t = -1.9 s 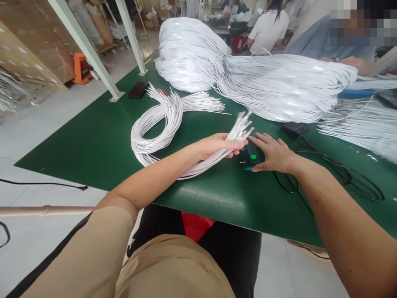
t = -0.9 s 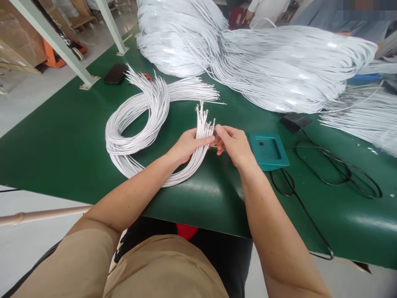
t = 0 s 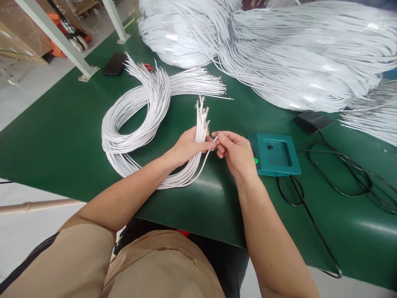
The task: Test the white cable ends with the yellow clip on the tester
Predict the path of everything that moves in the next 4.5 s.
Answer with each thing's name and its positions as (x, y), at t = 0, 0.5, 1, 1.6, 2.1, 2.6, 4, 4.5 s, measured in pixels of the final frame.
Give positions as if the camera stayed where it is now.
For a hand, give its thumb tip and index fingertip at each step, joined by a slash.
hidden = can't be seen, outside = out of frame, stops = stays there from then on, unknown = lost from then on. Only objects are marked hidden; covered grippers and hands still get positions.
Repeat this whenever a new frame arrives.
coiled bundle of white cables: (117, 145) (117, 144) (117, 144) (116, 145) (114, 146) (115, 146) (111, 145) (109, 148)
left hand: (217, 146)/(208, 138) (219, 148)/(210, 139) (218, 145)/(218, 127) (213, 144)/(215, 129) (215, 146)/(214, 133) (211, 150)/(213, 137) (224, 168)/(229, 151) (222, 162)/(220, 157)
right hand: (216, 133)/(214, 135) (218, 137)/(216, 133) (218, 135)/(220, 139) (217, 139)/(218, 142) (222, 141)/(220, 139) (230, 147)/(225, 143) unknown

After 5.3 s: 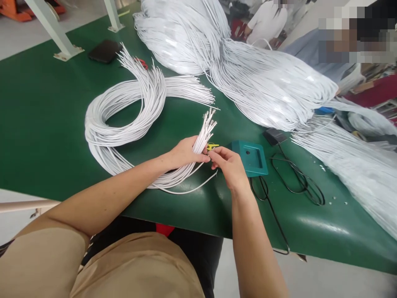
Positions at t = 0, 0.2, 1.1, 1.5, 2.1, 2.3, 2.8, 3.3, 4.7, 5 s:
coiled bundle of white cables: (100, 137) (101, 136) (108, 137) stops
left hand: (210, 160)/(205, 150) (210, 159)/(205, 149) (207, 154)/(201, 143) (205, 153)/(200, 141) (208, 151)/(201, 141) (207, 150)/(200, 141) (206, 154)/(211, 138) (207, 152)/(210, 140) (206, 153)/(207, 136) (207, 153)/(208, 136)
right hand: (208, 152)/(208, 154) (210, 142)/(210, 147) (219, 136)/(213, 138) (209, 142)/(208, 147) (209, 142)/(209, 143) (210, 143)/(208, 142) (210, 146)/(212, 150) (208, 144)/(208, 149) (212, 144)/(209, 145) (218, 137)/(207, 138)

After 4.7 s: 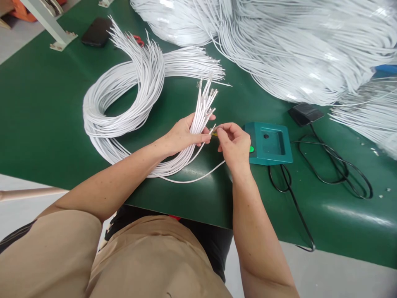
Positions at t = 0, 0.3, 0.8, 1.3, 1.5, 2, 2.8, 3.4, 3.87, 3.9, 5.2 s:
left hand: (211, 139)/(213, 119) (212, 140)/(215, 119) (213, 138)/(215, 118) (213, 137)/(214, 116) (213, 137)/(216, 116) (211, 141)/(215, 124) (209, 137)/(208, 125) (209, 136)/(211, 122) (211, 135)/(212, 123) (210, 135)/(212, 124) (206, 137)/(208, 126)
right hand: (219, 128)/(216, 129) (225, 119)/(213, 121) (218, 126)/(215, 126) (217, 133)/(215, 135) (227, 121)/(215, 123) (213, 130)/(211, 134) (230, 133)/(222, 131) (222, 124)/(214, 125) (214, 126)/(211, 128) (214, 126)/(211, 128) (230, 131)/(224, 133)

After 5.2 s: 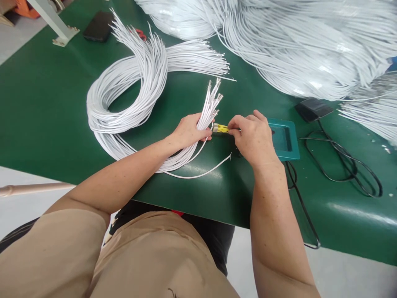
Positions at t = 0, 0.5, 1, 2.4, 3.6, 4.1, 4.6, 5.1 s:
left hand: (210, 133)/(212, 122) (210, 131)/(210, 119) (214, 125)/(212, 117) (222, 135)/(212, 125) (215, 133)/(217, 118) (212, 136)/(212, 122) (212, 135)/(211, 121) (216, 128)/(213, 115)
right hand: (234, 127)/(228, 129) (251, 121)/(254, 113) (192, 149)/(195, 149) (225, 126)/(222, 120) (232, 126)/(227, 126) (240, 130)/(231, 133) (253, 125)/(257, 113) (193, 149)/(196, 153)

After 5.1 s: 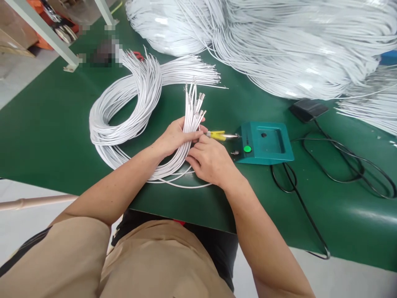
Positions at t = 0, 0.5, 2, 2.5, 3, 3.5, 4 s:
left hand: (205, 134)/(203, 122) (209, 139)/(206, 132) (214, 141)/(201, 137) (210, 139)/(211, 123) (210, 140)/(213, 127) (204, 139)/(206, 127) (205, 141)/(206, 130)
right hand: (186, 155)/(189, 160) (208, 131)/(211, 131) (215, 126)/(209, 127) (213, 131)/(212, 134) (214, 133)/(209, 137) (224, 137)/(220, 132) (226, 133)/(218, 135)

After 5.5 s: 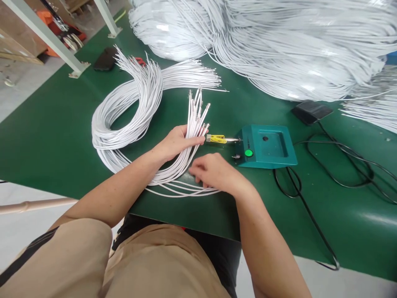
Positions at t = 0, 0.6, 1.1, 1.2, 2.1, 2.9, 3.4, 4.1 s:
left hand: (206, 138)/(205, 132) (210, 145)/(199, 141) (210, 143)/(198, 138) (211, 143)/(199, 139) (211, 142)/(210, 125) (206, 140)/(206, 129) (207, 143)/(204, 132) (206, 145)/(204, 134)
right hand: (192, 167)/(196, 179) (211, 132)/(209, 136) (211, 135)/(216, 143) (211, 135)/(211, 138) (209, 131)/(209, 132) (215, 134)/(213, 133) (231, 139)/(223, 139) (247, 132)/(249, 119)

